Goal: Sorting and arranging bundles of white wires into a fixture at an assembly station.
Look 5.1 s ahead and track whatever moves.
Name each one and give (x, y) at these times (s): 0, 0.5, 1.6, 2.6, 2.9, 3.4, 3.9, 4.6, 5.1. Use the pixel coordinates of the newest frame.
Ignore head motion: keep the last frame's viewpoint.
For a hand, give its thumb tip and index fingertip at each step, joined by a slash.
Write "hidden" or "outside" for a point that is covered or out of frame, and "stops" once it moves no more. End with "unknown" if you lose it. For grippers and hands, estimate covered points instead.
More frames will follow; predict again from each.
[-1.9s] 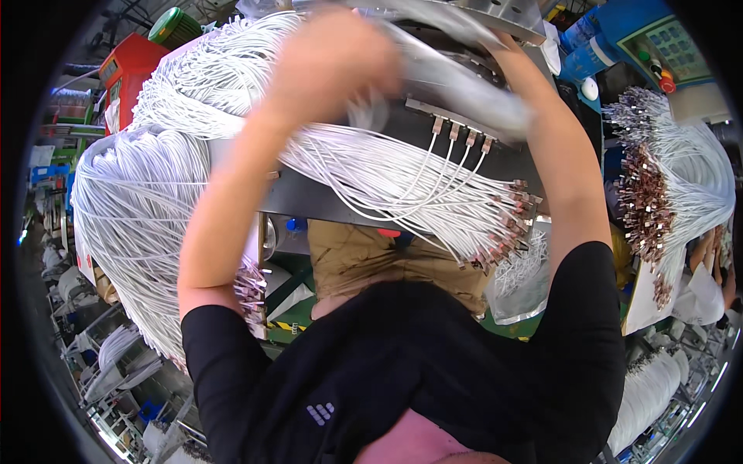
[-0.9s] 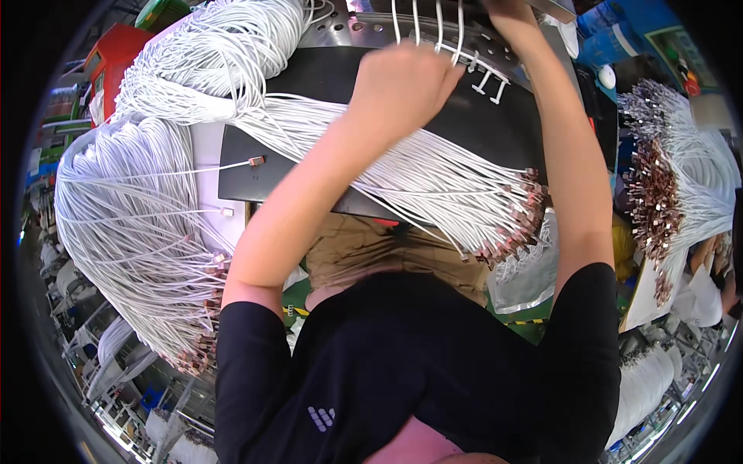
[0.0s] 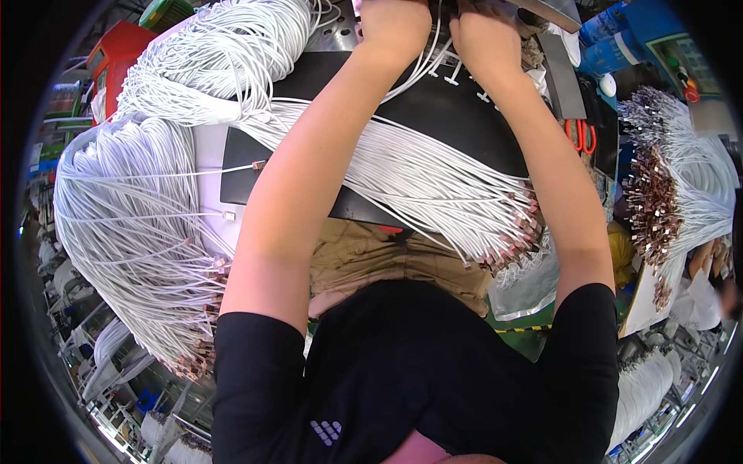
set of four white cables: hidden hidden hidden hidden hidden hidden (440, 91) (476, 165) (436, 108)
left hand: (419, 6)/outside (346, 251)/(356, 263) (305, 212)/(325, 217) (311, 89)/(309, 78) (387, 136)/(380, 115) (380, 105)/(371, 105) (382, 84)/(375, 85) (481, 160)/(484, 173) (453, 74)/(458, 86)
right hand: (451, 11)/outside (583, 231)/(572, 238) (485, 250)/(480, 249) (553, 233)/(551, 231) (570, 203)/(582, 186) (471, 125)/(468, 103) (494, 127)/(491, 108) (536, 78)/(533, 60) (503, 100)/(504, 77)

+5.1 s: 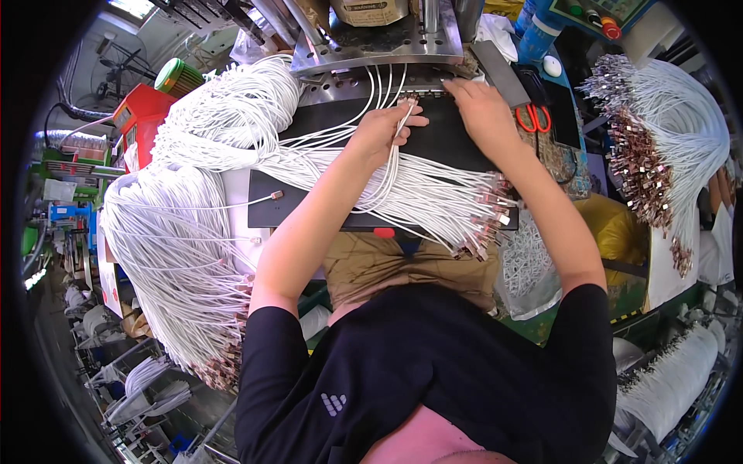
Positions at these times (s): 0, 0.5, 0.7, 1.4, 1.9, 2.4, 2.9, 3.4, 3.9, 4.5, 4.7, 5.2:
metal fixture bar: hidden hidden hidden hidden hidden hidden hidden hidden hidden (421, 89) (437, 91) (437, 91)
metal fixture bar: (427, 94) (430, 100) (430, 102) (432, 109) (436, 109) (440, 107) (438, 108) (431, 123) (431, 123) (431, 123) (431, 122) hidden
set of four white cables: (384, 88) (384, 88) (384, 88) (384, 88) (384, 88) (384, 88) (384, 88) (383, 60) (375, 58) (218, 112) hidden hidden
set of four white cables: (398, 131) (408, 135) (412, 137) (422, 143) (426, 147) (427, 147) (425, 148) (431, 160) (431, 160) (431, 160) (431, 157) (386, 69)
left hand: (408, 102)/(417, 110) (423, 119)/(425, 129) (433, 131)/(432, 138) (437, 128)/(439, 135) (429, 127)/(431, 133) (428, 125)/(430, 135) (412, 124)/(413, 136) (413, 98)/(399, 99) (386, 86)/(377, 87) (207, 100)/(197, 111) (409, 170)/(412, 145) (410, 98)/(396, 101)
right hand: (456, 111)/(452, 92) (446, 112)/(435, 105) (449, 106)/(433, 102) (440, 122)/(435, 109) (444, 128)/(446, 115) (447, 129)/(445, 116) (449, 126)/(452, 111) (445, 87)/(453, 75) (409, 22)/(412, 13) (457, 92)/(462, 78) (476, 137)/(473, 125) (419, 26)/(422, 20)

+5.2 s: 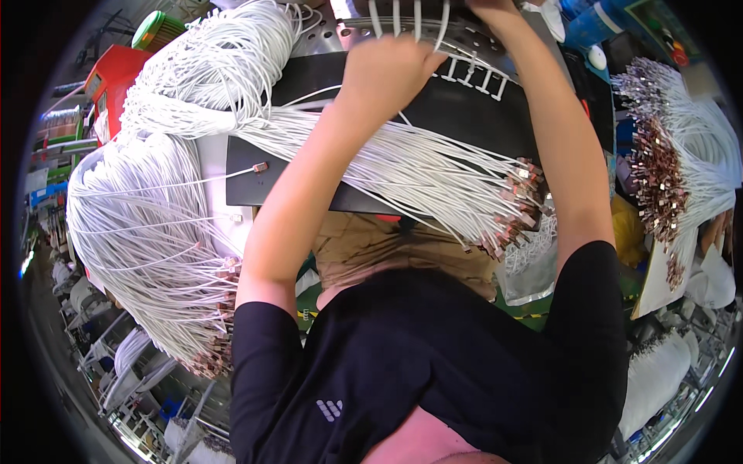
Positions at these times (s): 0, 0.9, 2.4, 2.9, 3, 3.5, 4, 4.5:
white plastic runner scrap: (471, 74) (471, 74) (471, 74) (471, 74) (471, 74) (549, 251) hidden hidden
large tied bundle of white cables: (406, 172) (406, 172) (406, 172) (406, 172) (406, 172) (402, 167) (406, 174) (392, 159)
set of four white cables: (409, 21) (403, 61) (384, 49) stops
left hand: (440, 60)/(420, 61) (388, 34)/(381, 20) (320, 203)/(332, 207) (381, 237)/(392, 239) (438, 251)/(437, 218) (348, 118)/(340, 82) (368, 125)/(358, 110) (362, 109)/(350, 105)
right hand: outside (409, 4)/outside (510, 256)/(515, 240) (575, 197)/(557, 201) (527, 146)/(514, 132) (552, 228)/(544, 239) (590, 200)/(601, 187) (469, 123)/(464, 101)

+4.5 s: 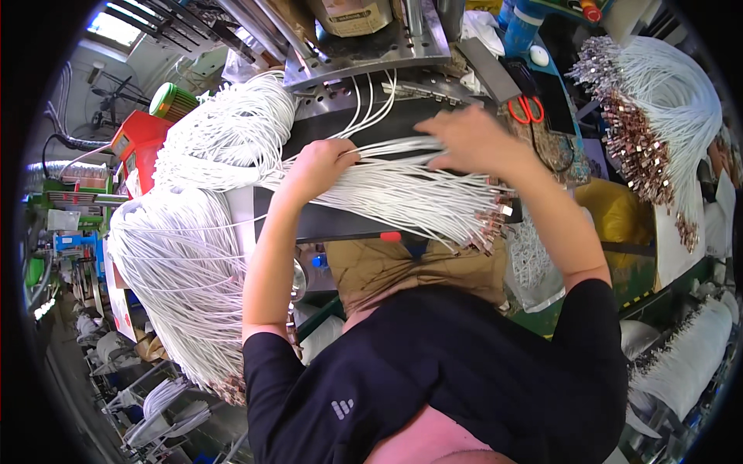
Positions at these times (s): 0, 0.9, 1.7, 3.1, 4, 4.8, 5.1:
metal fixture bar: (432, 93) (432, 93) (432, 93) (429, 110) (431, 114) (422, 130) (422, 130)
set of four white cables: (371, 102) (371, 102) (371, 102) (371, 102) (371, 102) (371, 102) (367, 69)
set of four white cables: hidden (400, 113) (397, 135) (417, 151) (421, 153) (434, 167) (434, 167)
left hand: (352, 153)/(343, 152) (353, 113)/(342, 136) (402, 114)/(410, 120) (426, 135)/(426, 142) (406, 133)/(407, 142) (381, 102)/(379, 113) (387, 77)/(395, 90)
right hand: (436, 145)/(429, 128) (445, 127)/(444, 118) (455, 140)/(451, 128) (437, 125)/(435, 114) (444, 135)/(444, 123) (441, 101)/(439, 86) (399, 34)/(403, 22)

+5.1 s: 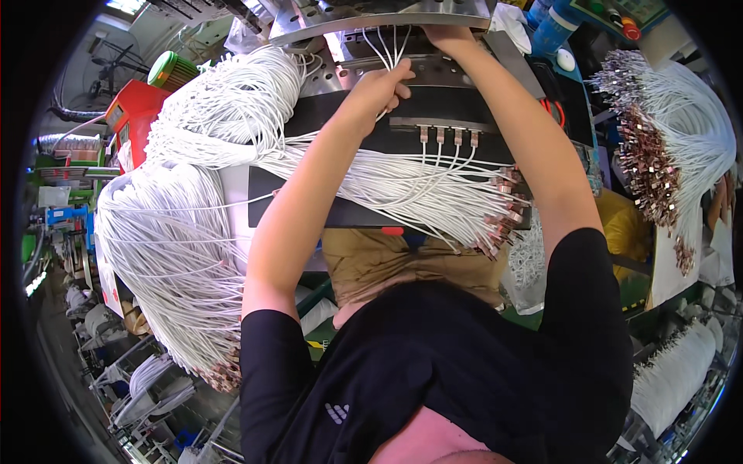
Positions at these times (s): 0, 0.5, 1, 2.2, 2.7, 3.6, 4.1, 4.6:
set of four white cables: (390, 53) (216, 94) hidden hidden hidden hidden hidden hidden
set of four white cables: (445, 162) (445, 162) (444, 160) (389, 88) (394, 84) (382, 85) stops
left hand: (404, 63)/(409, 77) (171, 72)/(192, 80) (450, 192)/(452, 178) (378, 45)/(369, 38) (380, 45)/(370, 24) (318, 231)/(329, 234) (334, 221)/(351, 223) (338, 230)/(352, 233)
right hand: (419, 19)/(424, 7) outside (481, 127)/(473, 107) (400, 41)/(401, 24) (406, 45)/(416, 30) (492, 257)/(503, 238) (583, 74)/(585, 59) (514, 244)/(522, 228)

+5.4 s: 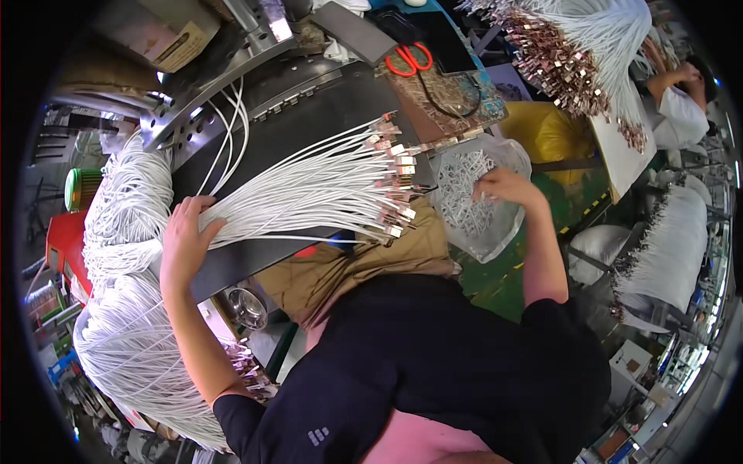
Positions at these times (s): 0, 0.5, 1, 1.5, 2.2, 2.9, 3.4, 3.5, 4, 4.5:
large tied bundle of white cables: (308, 191) (303, 194) (285, 197) (287, 197) (303, 202) stops
set of four white cables: hidden hidden hidden hidden (258, 126) (312, 161) (278, 146) (281, 143) (288, 149) (296, 146)
left hand: (217, 218)/(209, 197) (233, 205)/(220, 191) (221, 181)/(223, 179) (258, 168)/(254, 171) (192, 170)/(200, 172) (318, 183)/(338, 189) (267, 116)/(281, 111) (273, 114)/(287, 111) (302, 124)/(309, 131) (296, 123)/(304, 130)
right hand: (480, 185)/(480, 193) (469, 143)/(468, 128) (277, 119)/(269, 99) (305, 170)/(298, 142) (327, 126)/(323, 104) (320, 92)/(310, 82) (337, 127)/(328, 112) (325, 91)/(308, 71) (321, 96)/(303, 95) (317, 101)/(309, 93)

